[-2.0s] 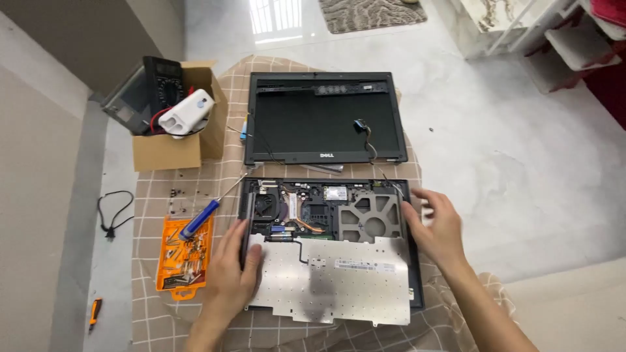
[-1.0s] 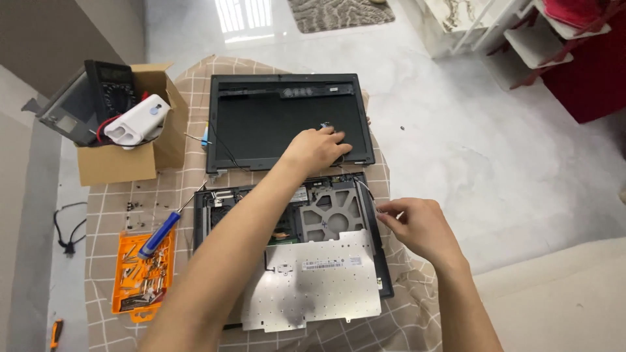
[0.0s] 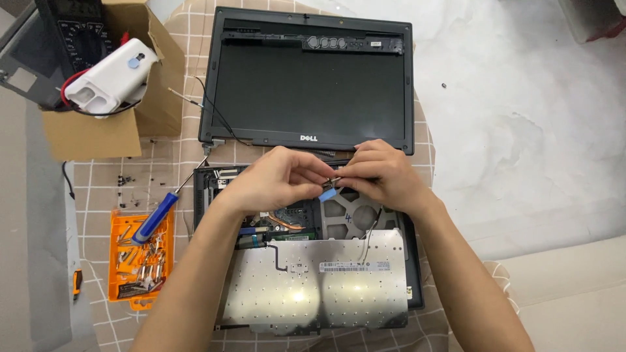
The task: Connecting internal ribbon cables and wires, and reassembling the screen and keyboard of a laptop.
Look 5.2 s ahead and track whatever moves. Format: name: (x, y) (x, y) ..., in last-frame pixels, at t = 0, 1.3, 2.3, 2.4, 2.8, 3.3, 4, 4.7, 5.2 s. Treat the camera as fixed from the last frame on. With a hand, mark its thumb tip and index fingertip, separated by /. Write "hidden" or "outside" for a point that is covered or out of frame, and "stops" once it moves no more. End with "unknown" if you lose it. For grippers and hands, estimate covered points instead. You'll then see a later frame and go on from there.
display cable with blue-tabbed connector: (330, 187) (335, 188) (338, 189) (337, 191) (332, 194) (339, 190) (344, 193) (325, 200) (319, 202)
left hand: (317, 193)/(329, 174) (324, 180)/(329, 182) (330, 195)/(328, 183) (326, 199)/(328, 182) (323, 199)/(326, 182) (331, 197)/(329, 180) (333, 198)/(336, 192) (313, 190)/(318, 188) (315, 193)/(312, 196)
right hand: (340, 181)/(337, 174) (345, 191)/(339, 178) (342, 191)/(343, 183) (340, 193)/(342, 187) (338, 194)/(337, 189) (346, 187)/(347, 190) (343, 183)/(344, 183) (334, 195)/(326, 191) (332, 201)/(328, 198)

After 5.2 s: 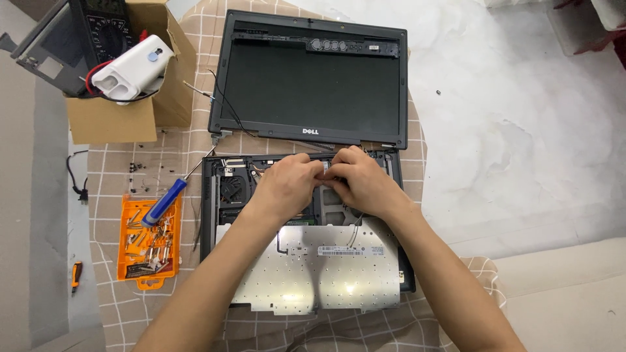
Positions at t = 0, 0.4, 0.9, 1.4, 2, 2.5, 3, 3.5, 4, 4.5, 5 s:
display cable with blue-tabbed connector: (321, 179) (323, 180) (322, 183) (322, 185) (325, 178) (330, 167) (339, 161) (337, 163) stops
left hand: (317, 178)/(314, 180) (313, 182)/(312, 186) (310, 189)/(312, 190) (314, 189)/(311, 189) (320, 184)/(325, 173) (321, 171)/(324, 165) (331, 159)/(333, 152) (331, 156)/(335, 153) (327, 161)/(335, 157) (329, 154)/(335, 156) (333, 161)/(336, 158)
right hand: (332, 184)/(329, 181) (332, 184)/(331, 187) (336, 190)/(332, 191) (334, 188)/(328, 188) (338, 180)/(331, 179) (333, 171)/(332, 164) (349, 157)/(342, 160) (345, 159)/(343, 161) (344, 163)/(344, 162) (346, 159)/(342, 159) (340, 171)/(342, 169)

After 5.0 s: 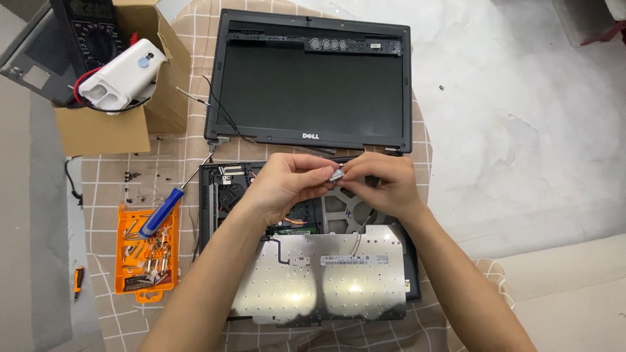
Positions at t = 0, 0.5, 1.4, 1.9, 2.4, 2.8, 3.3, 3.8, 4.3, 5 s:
display cable with blue-tabbed connector: (336, 175) (338, 177) (341, 180) (338, 185) (331, 188) (328, 200) (321, 188) (324, 196) (323, 190) (324, 187)
left hand: (331, 169)/(335, 165) (332, 186)/(332, 161) (333, 189)/(341, 178) (329, 189)/(339, 181) (319, 207)/(324, 194) (318, 209)/(318, 199) (310, 191)/(310, 191) (312, 196)/(310, 199) (308, 189)/(306, 189) (311, 188)/(307, 188)
right hand: (339, 180)/(340, 178) (341, 186)/(340, 159) (347, 182)/(344, 177) (347, 185)/(343, 184) (340, 204)/(338, 185) (341, 204)/(332, 200) (332, 196)/(328, 195) (334, 200)/(331, 199) (334, 192)/(331, 191) (336, 193)/(332, 194)

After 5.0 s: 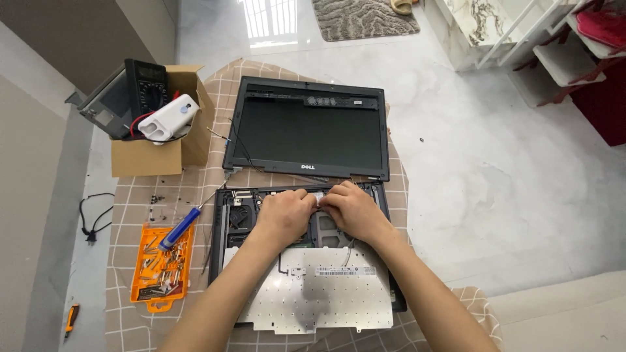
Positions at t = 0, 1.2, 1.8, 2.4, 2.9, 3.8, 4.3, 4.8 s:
left hand: (308, 206)/(305, 207) (312, 204)/(307, 207) (312, 206)/(311, 206) (320, 209)/(321, 207) (318, 208)/(321, 206) (320, 209)/(326, 207) (323, 211)/(325, 208) (313, 207)/(315, 206)
right hand: (328, 207)/(325, 208) (327, 208)/(326, 209) (329, 210)/(328, 210) (328, 209)/(329, 200) (328, 208)/(329, 200) (330, 206)/(342, 196) (330, 209)/(342, 199) (331, 210)/(323, 204)

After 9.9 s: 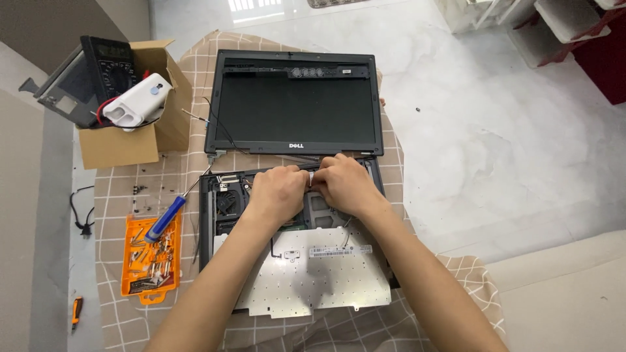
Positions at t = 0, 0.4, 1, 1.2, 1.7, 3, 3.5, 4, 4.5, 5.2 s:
left hand: (296, 184)/(299, 185) (295, 183)/(298, 186) (298, 188)/(298, 193) (297, 189)/(298, 192) (305, 188)/(313, 181) (303, 181)/(306, 173) (304, 178)/(308, 169) stops
right hand: (320, 186)/(317, 187) (321, 189)/(316, 189) (320, 191)/(315, 190) (319, 190)/(316, 191) (327, 183)/(324, 177) (315, 180)/(313, 176) (319, 180)/(316, 174) (321, 174)/(313, 177) (313, 174)/(314, 175) (319, 172)/(320, 169)

